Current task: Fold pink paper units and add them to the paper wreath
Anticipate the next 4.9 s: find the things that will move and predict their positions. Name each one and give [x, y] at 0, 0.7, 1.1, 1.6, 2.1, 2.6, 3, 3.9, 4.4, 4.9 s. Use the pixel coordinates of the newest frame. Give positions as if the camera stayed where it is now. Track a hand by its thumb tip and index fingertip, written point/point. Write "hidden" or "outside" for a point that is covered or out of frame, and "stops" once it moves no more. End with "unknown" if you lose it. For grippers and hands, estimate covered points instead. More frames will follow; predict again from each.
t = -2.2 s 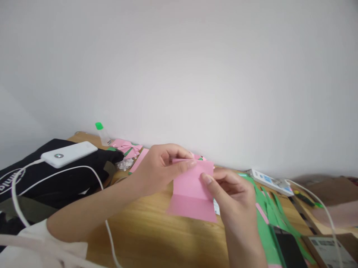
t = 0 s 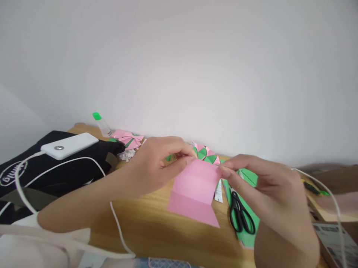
pink origami paper piece: [196, 191] [203, 166] [189, 152] [182, 154] [179, 166] [187, 158] [189, 163] [195, 172] [195, 174] [193, 175]
left hand: [188, 157]/[192, 166] [194, 154]/[192, 155] [189, 157]/[184, 148] [177, 156]/[182, 150] [178, 153]/[170, 138] [176, 156]/[182, 155] [184, 180]/[194, 155] [186, 168]/[189, 173] [187, 169]/[189, 167] [187, 169]/[190, 165]
right hand: [221, 169]/[222, 175] [237, 146]/[221, 144] [197, 154]/[194, 151] [188, 157]/[188, 160] [180, 175]/[180, 178] [186, 169]/[185, 161] [194, 171]/[192, 162] [191, 174]/[192, 166] [195, 173]/[194, 170] [193, 174]/[193, 173]

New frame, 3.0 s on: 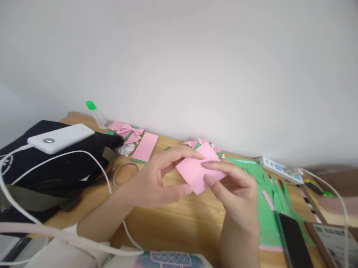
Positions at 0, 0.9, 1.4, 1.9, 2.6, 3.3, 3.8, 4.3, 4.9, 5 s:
pink origami paper piece: [201, 168] [207, 179] [208, 182] [206, 183] [206, 183] [204, 184] [204, 188] [197, 188] stops
left hand: [195, 188]/[208, 160] [197, 175]/[200, 181] [199, 177]/[202, 174] [198, 176]/[203, 172] [197, 178]/[207, 175] [199, 179]/[211, 176] [196, 169]/[198, 174] [197, 171]/[197, 174] [196, 171]/[194, 176] [197, 170]/[194, 176]
right hand: [205, 176]/[205, 167] [201, 180]/[204, 172] [205, 178]/[207, 177] [203, 179]/[205, 181] [206, 184]/[208, 184] [207, 182]/[207, 184] [212, 180]/[224, 169] [206, 179]/[210, 170] stops

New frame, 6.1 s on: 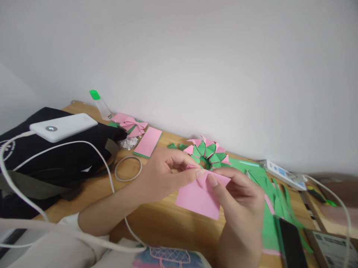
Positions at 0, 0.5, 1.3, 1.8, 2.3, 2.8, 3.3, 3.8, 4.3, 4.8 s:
pink origami paper piece: [202, 191] [203, 190] [206, 193] [192, 192] [197, 180] [194, 185] [201, 184] [200, 185] [195, 187] [203, 194]
left hand: [202, 170]/[197, 181] [204, 171]/[200, 181] [204, 166]/[205, 179] [198, 173]/[194, 186] [203, 171]/[193, 178] [197, 177]/[188, 185] [199, 179]/[178, 178] [198, 179]/[177, 181] [192, 180]/[172, 182] [202, 186]/[180, 194]
right hand: [207, 178]/[208, 178] [208, 178]/[208, 179] [212, 177]/[214, 182] [203, 182]/[202, 189] [209, 174]/[207, 177] [203, 174]/[203, 180] [214, 172]/[213, 174] [207, 177]/[207, 184] [209, 174]/[210, 179] [218, 183]/[217, 191]

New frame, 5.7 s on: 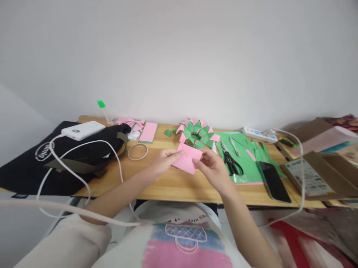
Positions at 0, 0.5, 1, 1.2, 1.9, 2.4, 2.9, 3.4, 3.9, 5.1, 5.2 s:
pink origami paper piece: [187, 158] [181, 165] [185, 161] stops
left hand: [187, 151]/[183, 161] [176, 161]/[174, 163] [174, 171]/[179, 169] [172, 175]/[177, 168] [172, 175]/[178, 167] [173, 175]/[178, 166] [174, 174]/[177, 166] [173, 172]/[175, 165] [174, 176]/[176, 165] [174, 180]/[179, 168] [174, 180]/[179, 168]
right hand: [195, 157]/[195, 154] [183, 172]/[181, 168] [189, 168]/[185, 168] [188, 167]/[186, 168] [188, 163]/[188, 166] [188, 163]/[189, 166] [188, 162]/[189, 166] [188, 163]/[189, 166] [188, 163]/[189, 166] [190, 164]/[190, 160] [188, 168]/[187, 162]

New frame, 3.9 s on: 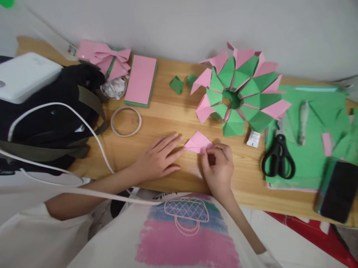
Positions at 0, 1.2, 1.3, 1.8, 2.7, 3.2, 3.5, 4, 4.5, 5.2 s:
left hand: [180, 166]/[184, 149] [180, 170]/[188, 152] [180, 171]/[189, 152] [180, 170]/[191, 151] [180, 167]/[186, 151] [181, 164]/[186, 149] [184, 164]/[188, 150] [189, 162]/[189, 152] [181, 160]/[185, 150] [179, 161]/[185, 153]
right hand: [204, 150]/[205, 154] [208, 154]/[208, 146] [203, 161]/[203, 151] [193, 169]/[194, 153] [192, 168]/[195, 152] [193, 168]/[195, 153] [195, 168]/[199, 153] [201, 168]/[206, 156] [201, 168]/[206, 156] [204, 161]/[208, 151]

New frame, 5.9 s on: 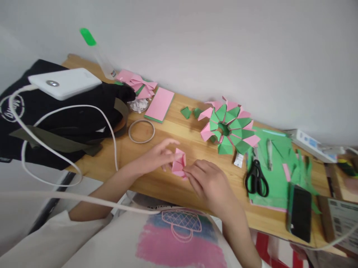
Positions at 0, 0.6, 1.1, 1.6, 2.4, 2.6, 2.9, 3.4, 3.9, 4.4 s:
pink origami paper piece: [179, 163] [189, 162] [197, 167] [199, 168] [198, 167] [198, 168] [198, 168] [199, 167] stops
left hand: [180, 155]/[181, 147] [190, 159]/[187, 152] [190, 165]/[195, 166] [183, 180]/[191, 170] [180, 175]/[185, 172] [180, 174]/[185, 172] [179, 178]/[184, 175] [183, 190]/[192, 175] [185, 181]/[193, 169] [185, 173]/[193, 169]
right hand: [187, 171]/[184, 175] [196, 172]/[192, 165] [203, 171]/[198, 168] [203, 177]/[200, 172] [207, 166]/[204, 167] [208, 175]/[204, 169] [207, 178]/[201, 171] [204, 180]/[201, 170] [205, 177]/[202, 168] [209, 175]/[203, 171]

